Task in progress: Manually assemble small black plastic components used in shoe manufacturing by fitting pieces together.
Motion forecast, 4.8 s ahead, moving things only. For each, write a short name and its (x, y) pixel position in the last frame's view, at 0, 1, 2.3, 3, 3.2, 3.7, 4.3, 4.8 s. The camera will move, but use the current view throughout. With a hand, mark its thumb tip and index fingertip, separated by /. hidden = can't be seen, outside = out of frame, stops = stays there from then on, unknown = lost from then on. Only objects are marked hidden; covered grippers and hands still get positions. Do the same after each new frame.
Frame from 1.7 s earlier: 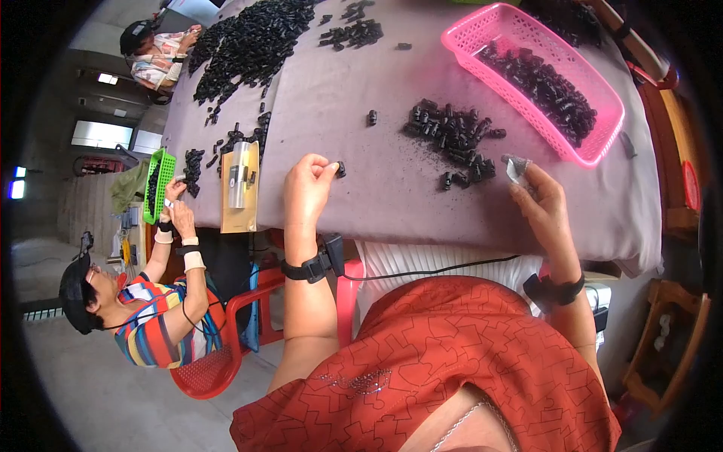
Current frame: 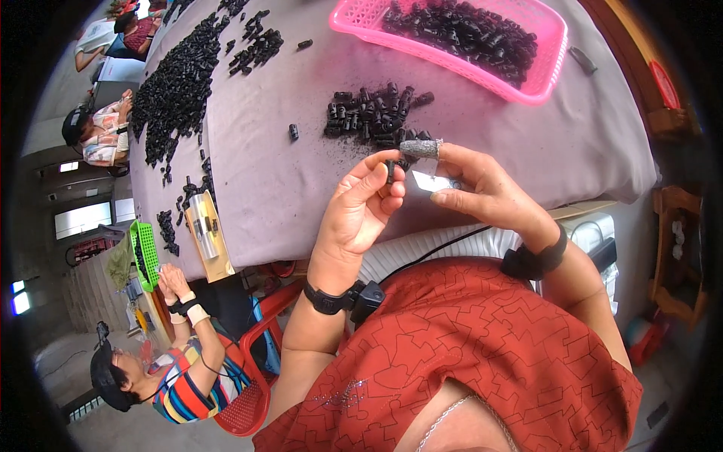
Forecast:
small metal trimming knife: (433, 183) (430, 195) (438, 176) (450, 150) (450, 144) stops
small black plastic part: (390, 172) (410, 177) (412, 178) (396, 169) (396, 93) hidden hidden hidden
small black plastic part: (294, 132) (294, 132) (294, 132) (294, 132) (294, 132) (294, 132) (297, 127) (315, 122)
left hand: (377, 170)/(392, 155) (401, 166)/(405, 149) (399, 175)/(408, 151) (383, 153)/(391, 140) (386, 77)/(391, 67) (429, 11)/(434, 10) (290, 126)/(284, 122) (319, 127)/(314, 121)
right hand: (436, 198)/(415, 157) (434, 208)/(409, 165) (439, 189)/(413, 167) (447, 159)/(440, 151) (451, 157)/(445, 148) (458, 156)/(452, 143) (455, 156)/(450, 143) (455, 161)/(449, 144)

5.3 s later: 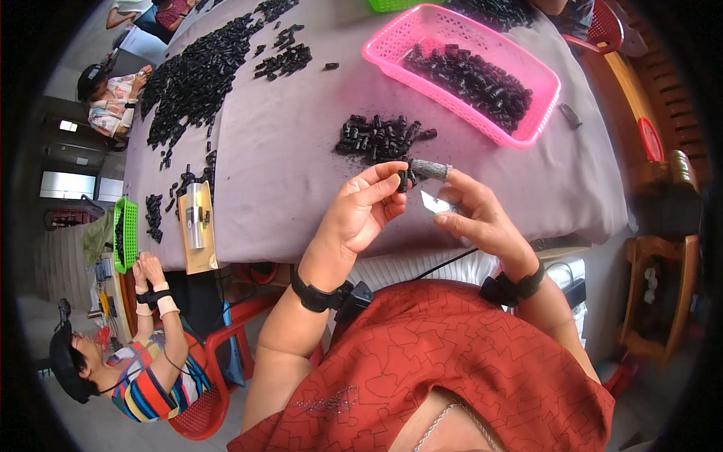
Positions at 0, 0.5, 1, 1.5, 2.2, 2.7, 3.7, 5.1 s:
small metal trimming knife: (436, 205) (434, 213) (436, 200) (441, 198) (433, 212) (433, 211) (442, 206) (472, 169)
small black plastic part: (402, 181) (413, 195) (414, 200) (400, 194) (412, 196) (413, 198) (423, 206) hidden
left hand: (392, 177)/(401, 165) (406, 189)/(413, 174) (405, 194)/(418, 178) (389, 185)/(402, 178) (405, 188)/(410, 171) (407, 190)/(413, 172) (417, 198)/(426, 180) (381, 184)/(378, 176)
right hand: (437, 218)/(426, 170) (435, 225)/(418, 183) (439, 212)/(419, 190) (440, 206)/(424, 179) (435, 222)/(417, 182) (436, 222)/(417, 185) (443, 217)/(422, 197) (473, 182)/(472, 176)

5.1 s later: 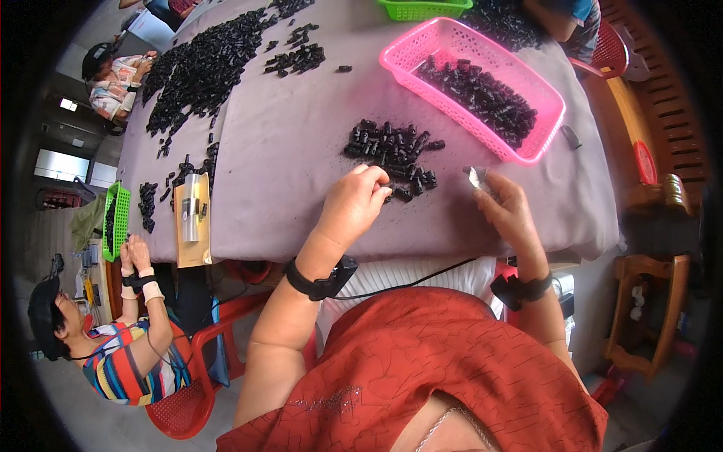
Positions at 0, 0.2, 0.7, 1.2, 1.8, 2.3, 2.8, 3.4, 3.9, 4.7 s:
small metal trimming knife: (476, 181) (477, 183) (473, 193) (434, 200) (432, 213) (436, 215) (435, 213) (438, 210) (435, 215) (450, 192)
small black plastic part: (386, 197) (390, 195) (389, 197) (396, 187) (413, 203) (418, 207) (417, 207) (419, 208) (416, 204) (406, 196)
left hand: (386, 189)/(384, 181) (392, 194)/(390, 186) (388, 203)/(389, 192) (389, 186)/(395, 181) (404, 191)/(410, 181) (410, 196)/(417, 185) (412, 198)/(421, 187) (411, 197)/(420, 187) (409, 192)/(418, 183) (395, 185)/(406, 181)
right hand: (476, 193)/(475, 187) (475, 196)/(475, 187) (466, 200)/(463, 179) (436, 209)/(430, 185) (432, 222)/(418, 187) (437, 223)/(418, 193) (437, 222)/(416, 192) (436, 220)/(416, 194) (436, 221)/(416, 191) (450, 195)/(437, 183)

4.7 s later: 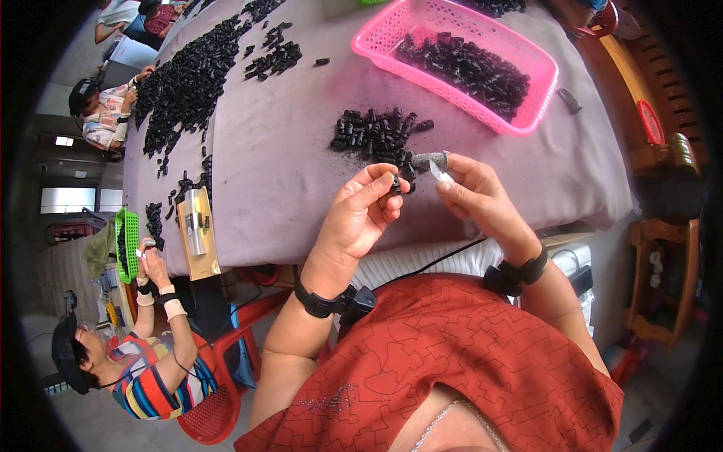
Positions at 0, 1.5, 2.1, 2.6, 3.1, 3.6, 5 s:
small metal trimming knife: (441, 175) (464, 155) (459, 161) (443, 127) (395, 129) (402, 112) (390, 136)
small black plastic part: (395, 185) (430, 98) hidden hidden hidden hidden hidden
small pile of black plastic parts: (377, 134) (377, 134) (377, 134) (386, 138) (380, 152) (381, 135) (381, 135)
left hand: (382, 176)/(394, 169) (416, 94)/(425, 86) (345, 141)/(337, 122) (366, 145)/(347, 110) (368, 157)/(363, 123) (345, 148)/(344, 130) (350, 135)/(360, 123)
right hand: (441, 179)/(426, 168) (459, 166)/(453, 160) (461, 173)/(463, 172) (435, 141)/(434, 121) (396, 140)/(389, 121) (401, 126)/(396, 114) (393, 143)/(385, 130)

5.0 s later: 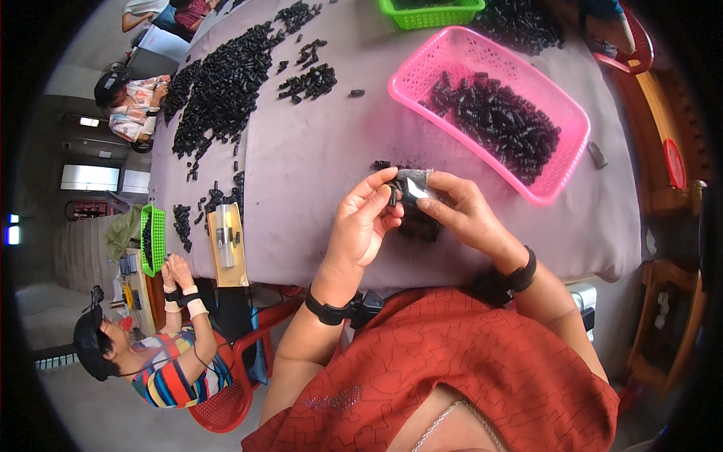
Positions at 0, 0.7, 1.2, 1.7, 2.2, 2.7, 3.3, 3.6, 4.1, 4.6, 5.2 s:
small metal trimming knife: (420, 192) (419, 214) (419, 208) (417, 212) (430, 183) (441, 165) (435, 172) (433, 173) (423, 192) (418, 211) (419, 215)
small black plastic part: (392, 195) (397, 205) (397, 208) (395, 207) (379, 187) hidden hidden hidden hidden hidden hidden
small black plastic part: hidden hidden hidden hidden hidden hidden (365, 184) (368, 194) (371, 191) (395, 198) (397, 205)
left hand: (382, 186)/(393, 172) (390, 193)/(395, 177) (390, 195)/(395, 179) (389, 194)/(393, 177) (371, 179)/(378, 169) (450, 105)/(441, 82) (370, 191)/(370, 175) (370, 196)/(362, 190) (375, 196)/(368, 190) (386, 192)/(393, 182) (386, 199)/(393, 182)
right hand: (422, 201)/(416, 184) (418, 224)/(397, 197) (416, 219)/(397, 204) (417, 223)/(397, 204) (425, 192)/(409, 175) (437, 169)/(432, 171) (430, 182)/(426, 180) (430, 182)/(425, 176) (422, 201)/(413, 183) (418, 223)/(401, 184) (419, 225)/(396, 193)

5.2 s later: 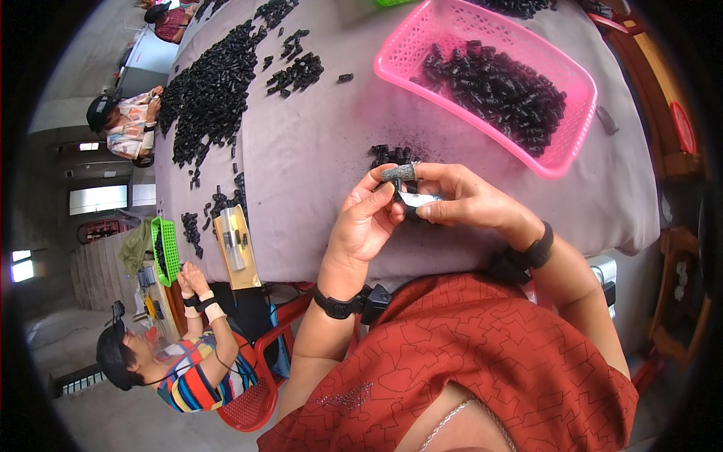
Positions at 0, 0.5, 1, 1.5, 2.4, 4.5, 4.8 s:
small metal trimming knife: (419, 200) (421, 189) (420, 199) (419, 201) (429, 149) (420, 199) (418, 194)
small black plastic part: (396, 191) (401, 193) (399, 192) (398, 192) (390, 146) hidden hidden
left hand: (384, 186)/(390, 166) (390, 190)/(395, 169) (387, 187)/(392, 168) (389, 185)/(390, 168) (381, 146)/(386, 131) (386, 182)/(391, 178) (386, 181)/(394, 177)
right hand: (420, 211)/(393, 179) (422, 201)/(405, 198) (420, 211)/(394, 183) (422, 213)/(392, 182) (426, 159)/(415, 157) (418, 207)/(401, 174) (416, 206)/(398, 178)

